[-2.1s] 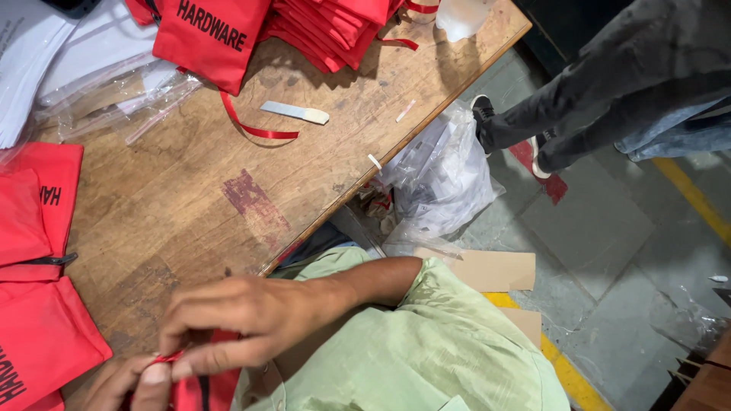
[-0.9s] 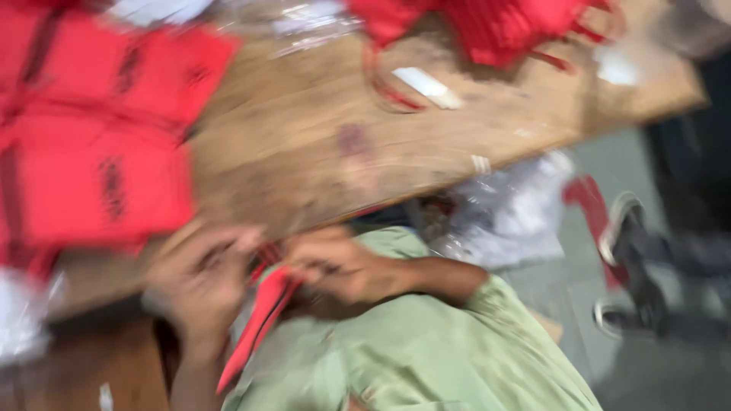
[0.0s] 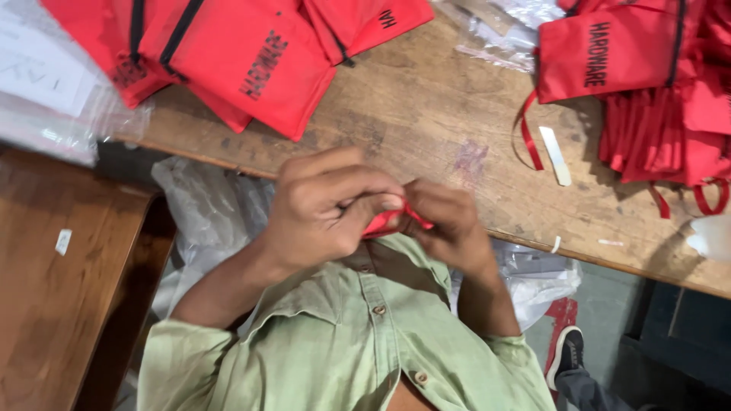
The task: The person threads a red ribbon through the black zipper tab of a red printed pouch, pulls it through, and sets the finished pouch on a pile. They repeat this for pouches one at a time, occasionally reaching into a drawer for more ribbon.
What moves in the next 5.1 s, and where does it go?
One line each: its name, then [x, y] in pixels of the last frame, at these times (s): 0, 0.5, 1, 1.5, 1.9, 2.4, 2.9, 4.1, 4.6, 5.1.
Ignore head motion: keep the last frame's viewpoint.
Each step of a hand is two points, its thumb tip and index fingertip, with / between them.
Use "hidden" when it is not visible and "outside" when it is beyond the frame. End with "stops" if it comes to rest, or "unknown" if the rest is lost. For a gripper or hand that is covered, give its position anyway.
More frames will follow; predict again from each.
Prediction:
red HARDWARE zipper pouch: [383, 223] [396, 60] [396, 60] [396, 60] [396, 60] [396, 60] [396, 60] [674, 64] outside outside
red satin ribbon: [416, 216] [383, 122] [361, 108] [337, 120] [377, 137] [388, 128] [353, 134] hidden hidden hidden
red satin ribbon: hidden hidden hidden hidden hidden hidden [263, 197] [273, 185] [316, 195] hidden
metal blade with white taped handle: [555, 156] [555, 156] [555, 156] [466, 162] [378, 168] [409, 190] [466, 148] [466, 136] stops
left hand: [401, 197]/[394, 185] [382, 166]/[380, 163] [329, 149]/[348, 137] [317, 158]/[336, 166] [354, 202]/[368, 206] [388, 175]/[406, 163] [240, 159]/[179, 112] [193, 133]/[188, 73] [242, 129]/[262, 163] [408, 177]/[405, 180]
right hand: [402, 212]/[402, 202] [491, 69]/[494, 49] [592, 193]/[592, 184] [505, 187]/[493, 161] [403, 182]/[415, 163] [429, 196]/[416, 188] [486, 171]/[489, 161] outside outside [424, 195]/[423, 169]

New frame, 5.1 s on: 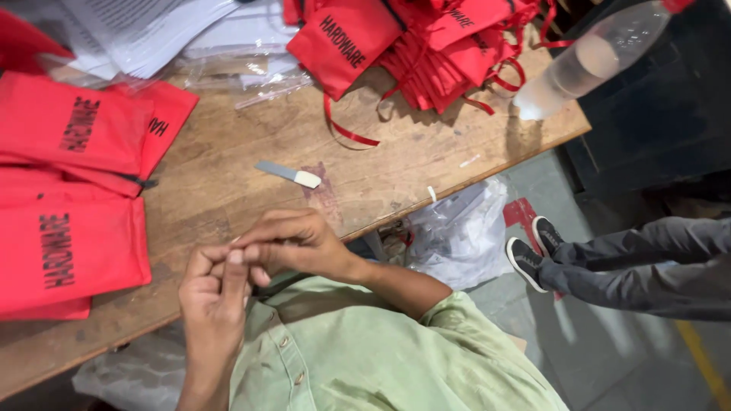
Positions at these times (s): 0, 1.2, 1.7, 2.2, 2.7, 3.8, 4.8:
red HARDWARE zipper pouch: [71, 123] [71, 123] [71, 123] [44, 137] [83, 116] [194, 210] [226, 212]
red satin ribbon: hidden [275, 207] [219, 229] outside outside hidden [216, 297]
left hand: [238, 256]/[242, 257] [137, 276]/[146, 256] [120, 323]/[101, 280] outside outside/[22, 362] [230, 284]/[225, 271] [245, 272]/[240, 263]
right hand: [253, 265]/[236, 245] [381, 133]/[381, 149] [335, 168]/[344, 185] [105, 160]/[89, 132] [106, 86]/[130, 100] [259, 272]/[250, 263] [271, 249]/[265, 245]

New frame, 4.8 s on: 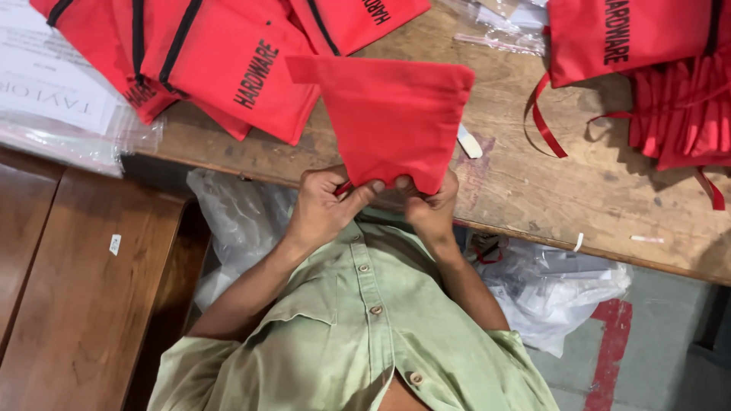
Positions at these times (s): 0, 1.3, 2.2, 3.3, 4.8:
red HARDWARE zipper pouch: [394, 120] [406, 78] [409, 93] [419, 91] [424, 92]
red satin ribbon: [342, 190] [325, 117] [421, 203] [432, 183] [436, 169]
left hand: [377, 185]/[377, 174] [341, 121]/[335, 99] [412, 224]/[411, 251] [410, 165]/[417, 157] [417, 163]/[422, 149]
right hand: [402, 178]/[402, 172] [460, 83]/[461, 68] [421, 211]/[412, 206] [440, 171]/[432, 166] [457, 145]/[446, 139]

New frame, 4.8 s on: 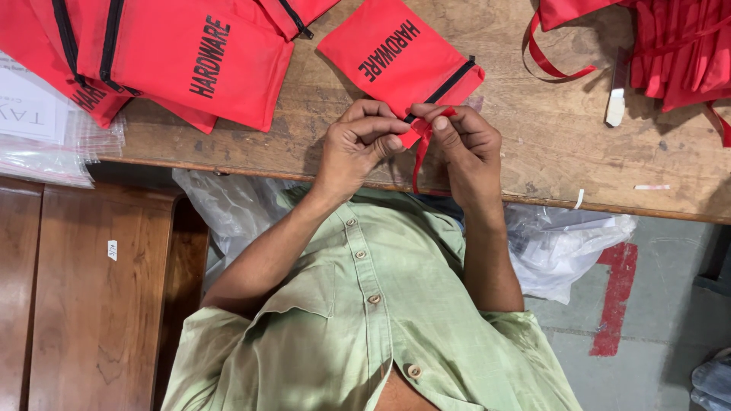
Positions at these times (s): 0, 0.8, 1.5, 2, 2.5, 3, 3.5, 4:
red satin ribbon: [421, 148] [422, 149] [421, 150] [421, 150] [438, 167] [442, 154] [432, 157] [420, 149]
right hand: [442, 120]/[429, 113] [440, 122]/[428, 115] [440, 122]/[428, 117] [440, 122]/[428, 117] [449, 155]/[441, 151] [440, 160]/[431, 156] [427, 156]/[431, 150] [425, 154]/[428, 148]

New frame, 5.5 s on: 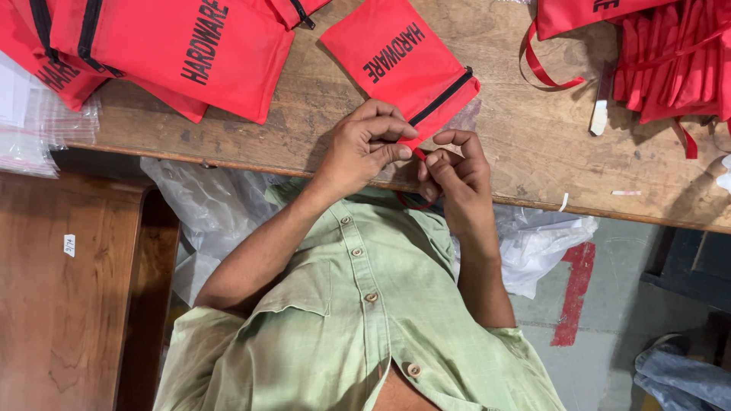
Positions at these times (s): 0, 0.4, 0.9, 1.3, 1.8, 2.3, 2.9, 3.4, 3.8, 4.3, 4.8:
red satin ribbon: [420, 155] [419, 155] [421, 153] [423, 150] [423, 147] [421, 142] [436, 157] [441, 158] [436, 155] [431, 152] [426, 148]
left hand: [411, 152]/[413, 134] [409, 152]/[414, 132] [410, 154]/[416, 134] [408, 153]/[412, 137] [407, 147]/[412, 138] [405, 132]/[411, 131] [402, 129]/[411, 123] [385, 137]/[411, 109] [396, 132]/[409, 116] [401, 145]/[404, 131] [403, 150]/[411, 125]
right hand: [434, 155]/[437, 141] [432, 154]/[437, 138] [429, 150]/[435, 136] [434, 147]/[440, 131] [435, 146]/[435, 137] [425, 148]/[430, 138] [424, 146]/[427, 138] [423, 144]/[429, 138] [426, 144]/[429, 137] [423, 152]/[429, 146] [429, 154]/[423, 141]

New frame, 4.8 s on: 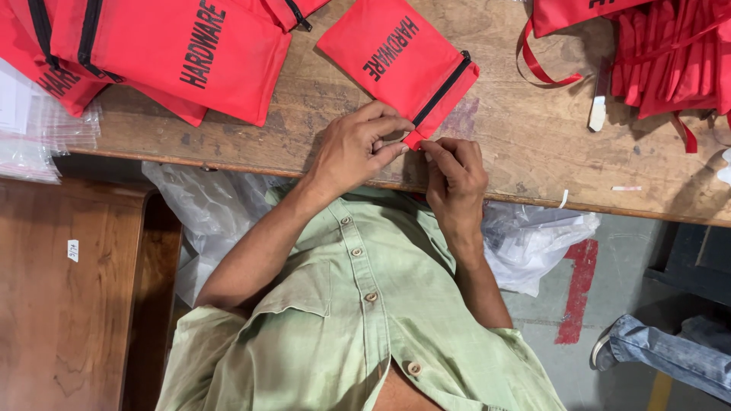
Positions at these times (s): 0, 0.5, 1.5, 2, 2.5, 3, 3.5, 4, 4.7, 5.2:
red HARDWARE zipper pouch: [397, 62] [398, 62] [402, 58] [403, 58] [403, 57] [399, 58] [398, 68] [406, 81] [376, 97] [268, 201]
red satin ribbon: [426, 148] [437, 160] [437, 154] [440, 152] [437, 146] [434, 141] hidden hidden [354, 145] [318, 105]
left hand: [404, 150]/[411, 125] [409, 151]/[413, 122] [402, 129]/[401, 120] [408, 138]/[416, 120] [409, 141]/[414, 116] [405, 134]/[403, 125] [394, 154]/[395, 155] [384, 150]/[386, 151] [335, 151]/[332, 138] [289, 108]/[313, 114]
right hand: [429, 154]/[424, 142] [427, 151]/[436, 130] [424, 153]/[433, 130] [424, 146]/[433, 126] [429, 133]/[430, 128] [424, 139]/[429, 131] [414, 169]/[436, 127] [420, 176]/[431, 156] [380, 139]/[377, 138] [349, 139]/[332, 129]

